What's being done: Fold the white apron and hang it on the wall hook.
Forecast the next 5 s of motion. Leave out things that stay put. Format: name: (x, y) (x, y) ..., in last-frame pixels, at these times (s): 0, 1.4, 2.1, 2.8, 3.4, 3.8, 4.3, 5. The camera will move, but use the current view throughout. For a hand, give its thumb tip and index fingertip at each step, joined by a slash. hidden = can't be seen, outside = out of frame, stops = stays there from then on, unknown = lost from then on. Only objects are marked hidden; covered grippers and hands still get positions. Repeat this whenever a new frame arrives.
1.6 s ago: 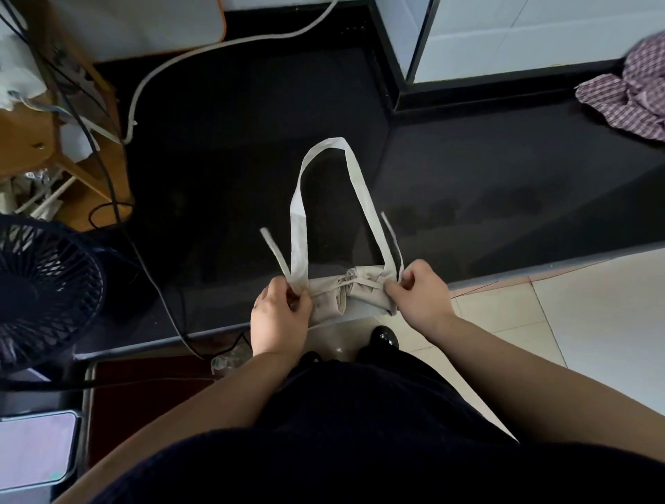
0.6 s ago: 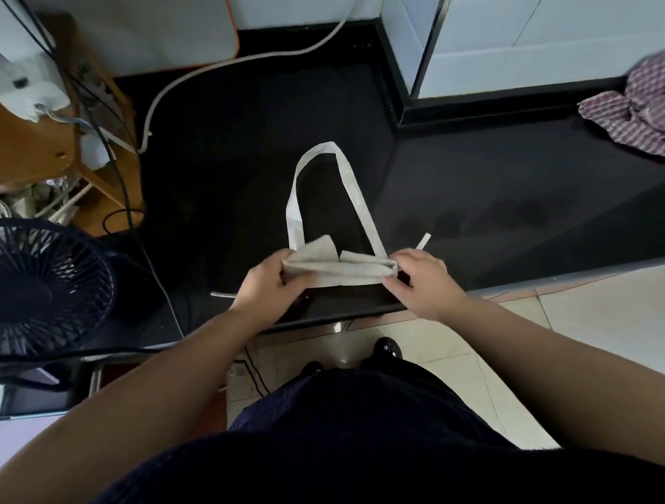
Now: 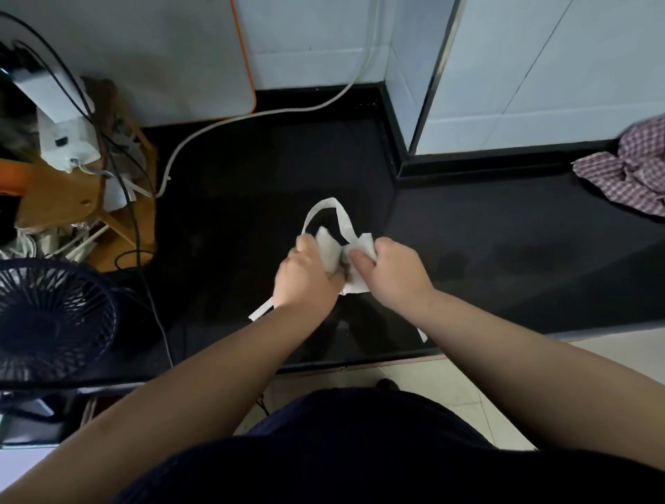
white apron: (343, 262) (361, 286) (363, 281) (361, 283) (358, 284) (357, 286) (361, 286) (362, 283)
left hand: (344, 263)/(314, 253) (355, 291)/(354, 287) (364, 274)/(341, 256) (357, 273)/(362, 266) (356, 268)/(360, 265) (353, 267)/(358, 267) (352, 266)/(355, 267) (355, 261)/(356, 266)
right hand: (352, 245)/(373, 263) (363, 274)/(359, 284) (373, 277)/(361, 278) (358, 274)/(348, 277) (363, 270)/(350, 269) (345, 282)/(363, 281) (363, 276)/(362, 270) (370, 271)/(371, 277)

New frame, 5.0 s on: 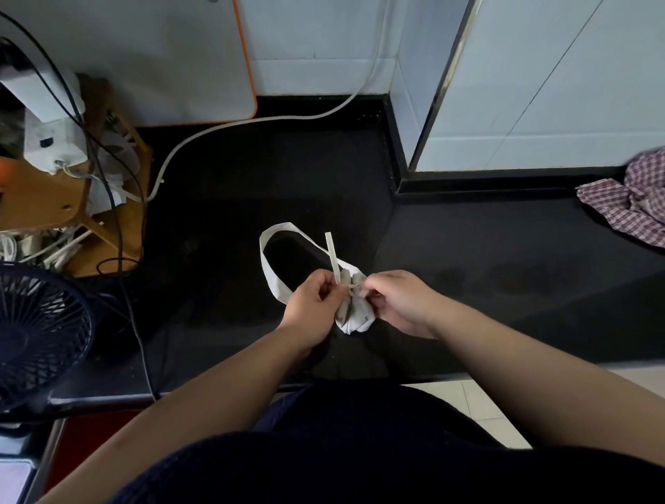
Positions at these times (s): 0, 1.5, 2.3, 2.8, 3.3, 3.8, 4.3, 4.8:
white apron: (351, 304) (349, 296) (348, 303) (334, 303) stops
left hand: (345, 281)/(346, 285) (336, 269)/(334, 281) (335, 276)/(341, 281) (324, 274)/(324, 280) (333, 274)/(340, 284) (334, 284)/(329, 278) (333, 286)/(331, 285) (335, 284)/(330, 293)
right hand: (359, 292)/(360, 301) (351, 288)/(362, 301) (353, 278)/(365, 278) (336, 292)/(337, 303) (337, 281)/(335, 284) (338, 277)/(334, 289) (335, 281)/(336, 292) (331, 284)/(329, 292)

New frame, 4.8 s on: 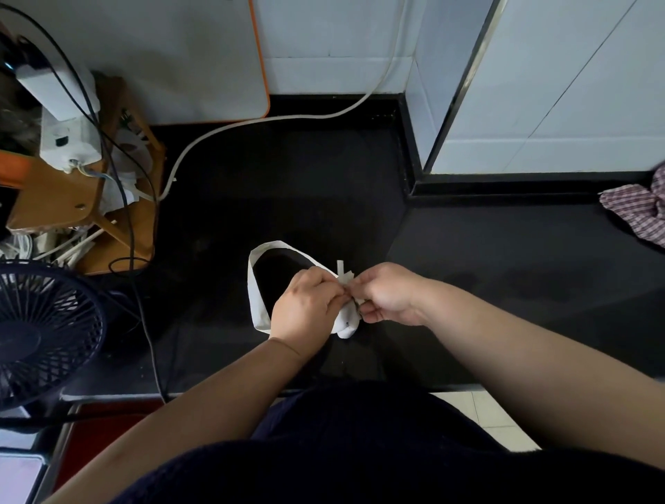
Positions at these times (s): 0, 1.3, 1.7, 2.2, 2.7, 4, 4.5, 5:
white apron: (347, 314) (377, 244) (376, 288) (465, 289) (600, 221) outside outside hidden
left hand: (346, 290)/(341, 298) (376, 240)/(367, 198) (379, 261)/(340, 189) (530, 154)/(541, 166) outside unknown
right hand: (342, 289)/(340, 297) (388, 289)/(392, 255) (479, 237)/(478, 242) outside outside unknown

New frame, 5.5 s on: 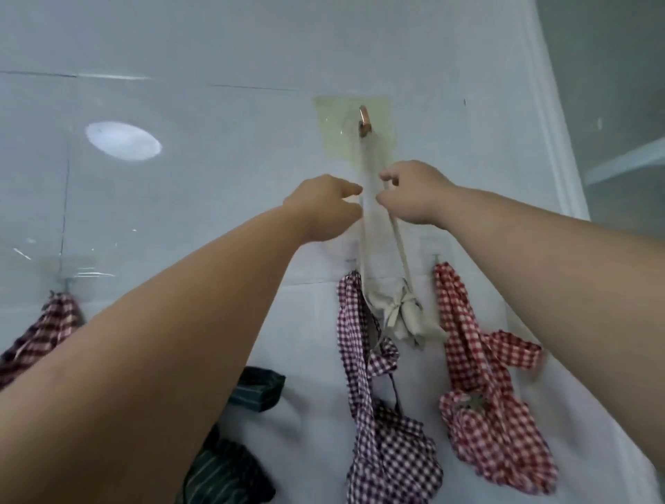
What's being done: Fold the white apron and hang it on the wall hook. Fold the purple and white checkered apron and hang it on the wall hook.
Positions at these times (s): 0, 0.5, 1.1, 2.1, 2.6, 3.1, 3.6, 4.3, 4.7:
left hand: (355, 206)/(362, 184) (276, 356)/(299, 325) outside outside unknown
right hand: (379, 191)/(377, 175) (369, 327)/(354, 312) outside outside unknown

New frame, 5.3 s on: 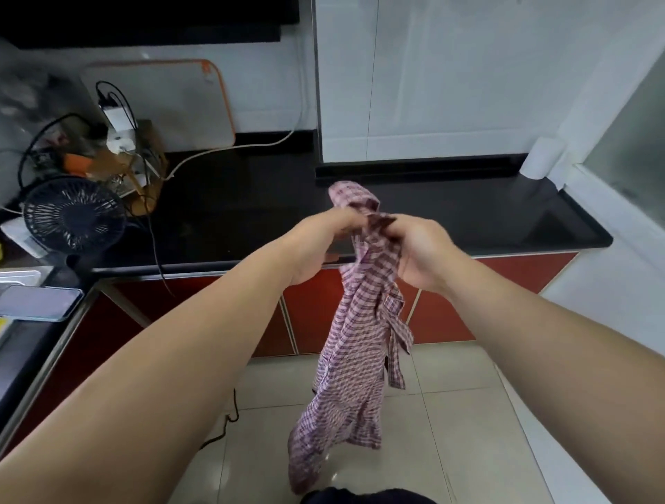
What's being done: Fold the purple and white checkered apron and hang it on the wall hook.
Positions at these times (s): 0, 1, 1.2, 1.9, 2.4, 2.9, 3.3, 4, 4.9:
purple and white checkered apron: (355, 343) (384, 298) (369, 308) (339, 316) (307, 339) (313, 299) (332, 312) (353, 327) (265, 219)
left hand: (370, 230)/(377, 227) (326, 198)/(316, 208) (345, 189)/(364, 197) (353, 210)/(341, 214) (264, 236)/(270, 222) (228, 231)/(236, 248) (275, 194)/(262, 182) (247, 192)/(242, 203) (152, 81)/(162, 74)
right hand: (381, 231)/(360, 230) (445, 194)/(425, 202) (395, 243)/(406, 256) (370, 207)/(371, 223) (403, 194)/(396, 211) (425, 191)/(419, 193) (384, 180)/(393, 191) (414, 147)/(421, 183) (305, 94)/(316, 54)

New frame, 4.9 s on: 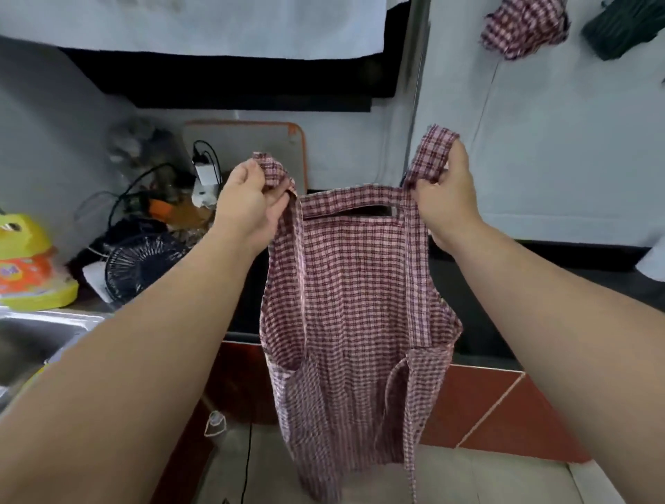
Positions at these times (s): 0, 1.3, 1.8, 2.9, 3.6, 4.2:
purple and white checkered apron: (351, 322) (316, 235) (314, 271) (315, 276) (312, 271) (309, 270)
left hand: (258, 166)/(270, 160) (294, 160)/(295, 160) (283, 268)/(285, 261) (306, 249)/(301, 240) (282, 262)/(288, 263) (251, 266)/(250, 272)
right hand: (417, 188)/(434, 144) (355, 158)/(358, 159) (341, 262)/(349, 257) (316, 245)/(317, 248) (302, 259)/(311, 270) (305, 242)/(311, 248)

